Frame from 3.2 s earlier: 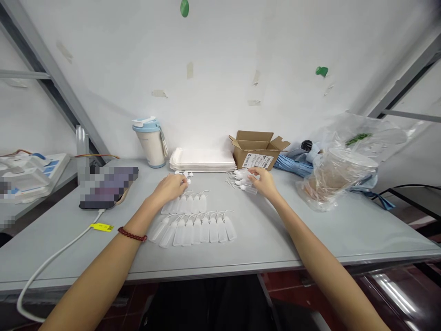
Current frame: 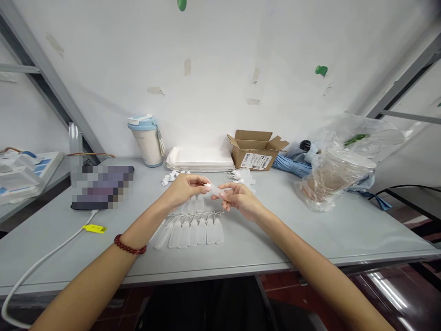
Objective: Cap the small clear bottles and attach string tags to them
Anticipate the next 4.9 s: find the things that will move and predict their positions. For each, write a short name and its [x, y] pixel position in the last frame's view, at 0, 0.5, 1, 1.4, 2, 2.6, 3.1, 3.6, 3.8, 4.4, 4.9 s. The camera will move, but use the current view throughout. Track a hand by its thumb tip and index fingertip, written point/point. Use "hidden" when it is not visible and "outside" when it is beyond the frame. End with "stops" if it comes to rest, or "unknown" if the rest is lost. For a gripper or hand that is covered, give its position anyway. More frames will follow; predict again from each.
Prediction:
small clear dropper bottle: [219, 192] [218, 189] [218, 188] [218, 187] [218, 186] [218, 188] [219, 188] [219, 187] [220, 189] [233, 174] [246, 175]
small white bottle cap: [208, 186] [208, 184] [208, 187] [209, 187] [210, 185] [210, 187] [212, 187] [211, 186] [212, 188] [226, 172] [237, 172]
left hand: [212, 189]/[211, 186] [213, 184]/[212, 185] [214, 189]/[214, 191] [213, 183]/[211, 195] [213, 181]/[208, 196] [216, 188]/[212, 193] [216, 185]/[209, 197] [217, 186]/[211, 196] [218, 186]/[208, 198] [187, 179]/[186, 184] [168, 186]/[169, 186]
right hand: [219, 194]/[219, 190] [222, 185]/[220, 187] [225, 183]/[221, 186] [225, 182]/[221, 185] [225, 181]/[222, 184] [223, 184]/[222, 185] [223, 187]/[218, 185] [223, 186]/[219, 186] [224, 186]/[220, 190] [237, 172]/[234, 177] [249, 170]/[246, 168]

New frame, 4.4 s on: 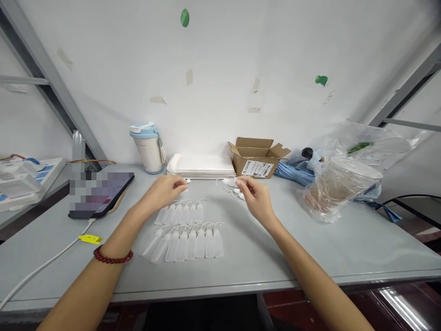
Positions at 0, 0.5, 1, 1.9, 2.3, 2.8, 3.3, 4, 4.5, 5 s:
small clear dropper bottle: [233, 183] [247, 184] [247, 186] [249, 189] [249, 189] [249, 189] hidden hidden hidden hidden
small clear dropper bottle: [218, 245] [218, 245] [218, 245] [218, 245] [223, 241] [224, 221] [224, 199] [222, 202] [220, 200] [219, 200]
small white bottle cap: [226, 181] [238, 180] [238, 184] hidden hidden hidden hidden hidden hidden hidden
small white bottle cap: hidden hidden hidden [171, 193] [176, 190] [197, 195] [207, 191] [212, 196] stops
left hand: [187, 187]/[185, 192] [167, 194]/[169, 194] [166, 195]/[170, 195] [169, 198]/[171, 200] [177, 195]/[176, 196] [201, 197]/[199, 194] [209, 194]/[212, 188] [215, 196]/[214, 196] [213, 195]/[216, 193] [215, 195]/[215, 191]
right hand: [238, 182]/[235, 186] [250, 178]/[247, 176] [249, 187]/[247, 183] [218, 238]/[235, 245] [220, 236]/[233, 242] [220, 219]/[231, 226] [216, 202]/[227, 200] [216, 205]/[220, 203] [216, 202]/[216, 202] [217, 200]/[216, 202]

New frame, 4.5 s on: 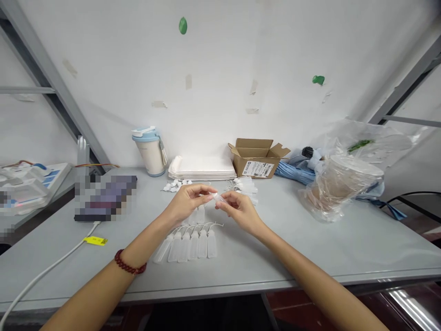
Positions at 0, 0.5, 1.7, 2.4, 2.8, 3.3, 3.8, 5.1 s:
small clear dropper bottle: [221, 200] [220, 201] [220, 202] [225, 193] [222, 199] [223, 198] [219, 201] [227, 194]
left hand: [214, 196]/[216, 193] [216, 196]/[216, 191] [219, 200]/[219, 209] [210, 183]/[211, 192] [217, 195]/[215, 207] [218, 192]/[217, 209] [217, 200]/[217, 206] [201, 187]/[198, 196]
right hand: [217, 202]/[217, 202] [218, 201]/[217, 203] [223, 198]/[219, 200] [228, 195]/[225, 190] [223, 201]/[220, 196] [223, 201]/[219, 196] [221, 200]/[218, 199] [227, 189]/[229, 202]

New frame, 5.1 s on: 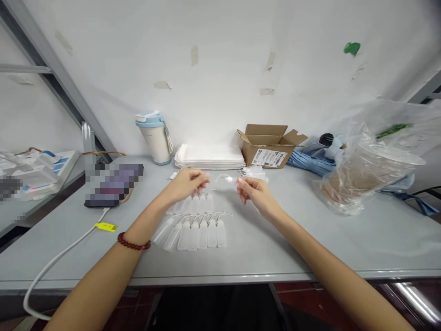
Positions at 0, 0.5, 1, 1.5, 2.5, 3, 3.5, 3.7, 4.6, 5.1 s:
small clear dropper bottle: [238, 183] [256, 175] [259, 175] [261, 179] [260, 180] [259, 180] hidden hidden hidden hidden
small clear dropper bottle: [209, 203] [209, 203] [209, 203] [209, 203] [209, 203] [213, 200] [225, 191] [220, 192] [223, 203] [227, 193]
small white bottle cap: [229, 180] [246, 173] [250, 174] [251, 177] hidden hidden hidden hidden hidden hidden
small white bottle cap: hidden hidden [195, 172] [197, 174] [207, 179] [206, 177] [210, 181] [214, 181] [218, 189] [219, 182]
left hand: [210, 175]/[206, 185] [193, 173]/[193, 170] [194, 175]/[195, 174] [198, 171]/[197, 172] [206, 174]/[205, 176] [209, 171]/[205, 175] [212, 176]/[209, 180] [215, 175]/[213, 180] [220, 183]/[219, 186] [219, 176]/[217, 180]
right hand: [237, 178]/[239, 191] [253, 174]/[250, 173] [260, 178]/[257, 175] [257, 185]/[258, 181] [237, 195]/[234, 187] [217, 212]/[209, 207] [226, 199]/[219, 195] [225, 202]/[217, 201] [229, 204]/[224, 207] [230, 194]/[230, 194]

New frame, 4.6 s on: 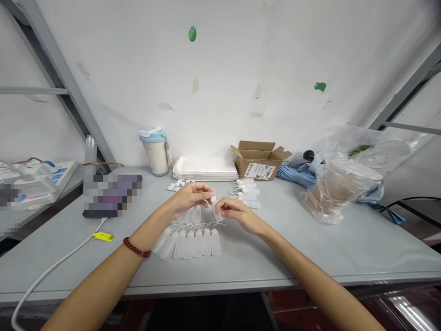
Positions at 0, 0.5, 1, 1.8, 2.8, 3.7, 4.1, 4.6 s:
small clear dropper bottle: [218, 212] [221, 202] [222, 199] stops
left hand: [215, 194]/[214, 196] [214, 187]/[212, 191] [218, 194]/[213, 194] [220, 192]/[218, 207] [220, 196]/[216, 212] [218, 192]/[217, 207] [221, 195]/[218, 206] [221, 194]/[220, 204]
right hand: [222, 213]/[219, 216] [224, 203]/[224, 203] [224, 200]/[222, 198] [225, 196]/[226, 195] [226, 194]/[226, 194] [223, 201]/[219, 196] [227, 194]/[230, 203] [227, 193]/[230, 204]

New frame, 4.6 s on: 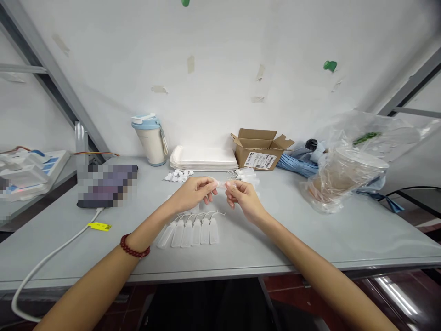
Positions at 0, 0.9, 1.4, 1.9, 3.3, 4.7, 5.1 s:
small clear dropper bottle: [222, 188] [251, 175] [250, 169] [247, 175] stops
small clear dropper bottle: [214, 232] [214, 232] [214, 232] [214, 232] [214, 232] [225, 227] [225, 191]
small white bottle cap: [215, 187] [242, 172] [243, 166] [240, 173] stops
small white bottle cap: hidden hidden hidden hidden [183, 182] [205, 184] [209, 184]
left hand: [220, 184]/[219, 194] [187, 180]/[191, 181] [189, 184]/[187, 187] [190, 185]/[187, 187] [191, 186]/[187, 188] [213, 187]/[211, 187] [213, 186]/[217, 182]
right hand: [226, 182]/[230, 194] [250, 173]/[246, 168] [249, 169]/[249, 165] [249, 172]/[245, 172] [252, 176]/[243, 168] [221, 226]/[233, 232] [222, 193]/[224, 199]

